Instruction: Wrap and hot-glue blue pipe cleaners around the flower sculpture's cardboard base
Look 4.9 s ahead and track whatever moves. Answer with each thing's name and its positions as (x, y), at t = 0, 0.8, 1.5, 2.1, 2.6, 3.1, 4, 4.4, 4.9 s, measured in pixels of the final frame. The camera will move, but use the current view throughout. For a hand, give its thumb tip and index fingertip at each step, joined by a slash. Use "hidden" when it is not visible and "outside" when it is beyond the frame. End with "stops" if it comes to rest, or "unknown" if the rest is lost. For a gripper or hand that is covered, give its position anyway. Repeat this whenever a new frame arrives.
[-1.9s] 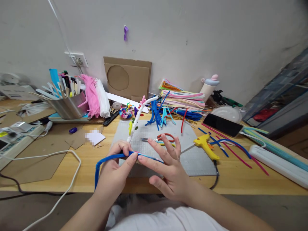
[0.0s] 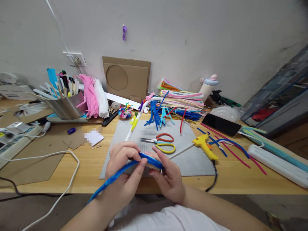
pipe cleaner flower sculpture with round cardboard base: (146, 162) (139, 160) (136, 161) (136, 160) (134, 159) (136, 160) (136, 159) (137, 156) (139, 157)
long bent blue pipe cleaner strip: (115, 177) (120, 173) (118, 175) (118, 175) (116, 173) (117, 171) (119, 171) (122, 172) (126, 173)
yellow hot glue gun: (204, 144) (204, 144) (204, 144) (204, 144) (204, 144) (202, 142) (223, 141) (189, 160) (181, 171)
left hand: (141, 159)/(139, 163) (154, 168)/(120, 138) (146, 166)/(127, 146) (145, 168)/(127, 144) (144, 166)/(127, 145) (147, 166)/(122, 142) (148, 165)/(122, 141) (151, 164)/(128, 143) (157, 164)/(132, 144)
right hand: (151, 172)/(154, 151) (152, 176)/(148, 165) (149, 181)/(143, 168) (147, 181)/(143, 167) (148, 185)/(139, 167) (202, 145)/(206, 139) (217, 146)/(209, 144) (183, 166)/(175, 165) (173, 174)/(178, 183)

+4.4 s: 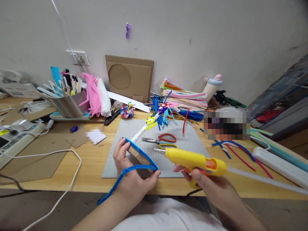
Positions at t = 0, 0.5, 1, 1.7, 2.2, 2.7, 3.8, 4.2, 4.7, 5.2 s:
pipe cleaner flower sculpture with round cardboard base: (140, 156) (142, 156) (142, 156) (141, 156) (141, 156) (140, 156) (135, 156) (136, 156) (135, 158) (135, 161)
long bent blue pipe cleaner strip: (124, 171) (129, 173) (129, 173) (126, 172) (126, 171) (125, 170) (113, 165) (115, 176) (116, 184) (107, 179)
yellow hot glue gun: (195, 162) (187, 173) (189, 173) (193, 178) (196, 181) (221, 164) (198, 145) stops
left hand: (153, 164)/(131, 143) (160, 165)/(135, 144) (161, 165)/(135, 144) (157, 165)/(134, 143) (154, 165)/(134, 142) (156, 164)/(132, 143) (146, 159)/(123, 143) (131, 167)/(128, 158) (130, 171)/(136, 170) (124, 161)/(127, 164)
right hand: (188, 168)/(179, 166) (178, 176)/(182, 185) (178, 175)/(189, 186) (183, 181)/(192, 194) (183, 183)/(192, 194) (201, 162)/(197, 161) (154, 173)/(145, 158) (155, 175)/(148, 162) (155, 177)/(146, 166) (154, 179)/(145, 169)

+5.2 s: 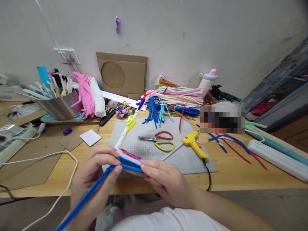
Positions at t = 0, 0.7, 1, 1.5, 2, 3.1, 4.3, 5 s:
pipe cleaner flower sculpture with round cardboard base: (129, 162) (129, 163) (131, 163) (132, 163) (133, 164) (136, 162) (140, 165) (135, 163)
long bent blue pipe cleaner strip: (99, 184) (94, 183) (96, 185) (99, 188) (100, 192) (99, 192) (110, 197) (103, 194)
left hand: (117, 163)/(119, 166) (116, 157)/(116, 162) (118, 159)/(117, 161) (123, 159)/(123, 161) (126, 160)/(126, 162) (125, 157)/(124, 159) (133, 162)/(133, 164) (127, 157)/(126, 160)
right hand: (150, 179)/(139, 170) (151, 179)/(139, 171) (151, 180)/(139, 169) (145, 194)/(135, 171) (148, 184)/(136, 168) (157, 192)/(144, 170) (150, 167)/(150, 172) (149, 178)/(138, 165)

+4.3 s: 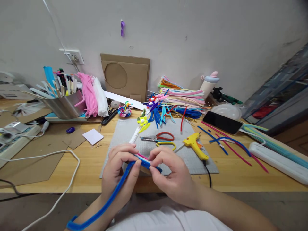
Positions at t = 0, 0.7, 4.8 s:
long bent blue pipe cleaner strip: (115, 193) (107, 190) (182, 190)
left hand: (136, 160)/(136, 163) (130, 156)/(130, 159) (143, 157)/(135, 144)
right hand: (153, 166)/(152, 170) (151, 176)/(141, 164) unknown

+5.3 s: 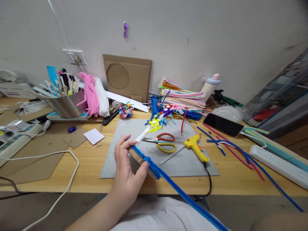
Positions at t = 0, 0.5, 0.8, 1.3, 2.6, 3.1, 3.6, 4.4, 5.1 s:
left hand: (143, 158)/(137, 144) (142, 159)/(137, 144) (144, 160)/(135, 143) (141, 160)/(134, 143) (157, 190)/(133, 144) (155, 190)/(133, 143) (156, 186)/(133, 143) (154, 182)/(133, 143) (150, 165)/(133, 144)

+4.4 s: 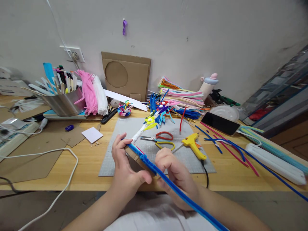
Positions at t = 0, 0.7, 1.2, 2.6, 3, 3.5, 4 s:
pipe cleaner flower sculpture with round cardboard base: (139, 159) (138, 160) (138, 159) (140, 160) (140, 158) (148, 153) (153, 158)
long bent blue pipe cleaner strip: (180, 192) (178, 192) (176, 192) (177, 191) (178, 190) (196, 185) (196, 192)
yellow hot glue gun: (193, 143) (193, 143) (193, 143) (192, 143) (233, 131) (201, 141) (195, 154)
left hand: (152, 179)/(131, 142) (148, 163)/(131, 143) (143, 158)/(131, 144) (144, 160)/(134, 144) (146, 160)/(126, 136) (156, 155)/(135, 133) (163, 168)/(141, 141)
right hand: (157, 182)/(156, 178) (179, 143)/(180, 152) (174, 153)/(172, 142) (190, 148)/(193, 140) (218, 137)/(219, 126) (192, 143)/(185, 145) (186, 163)/(180, 157)

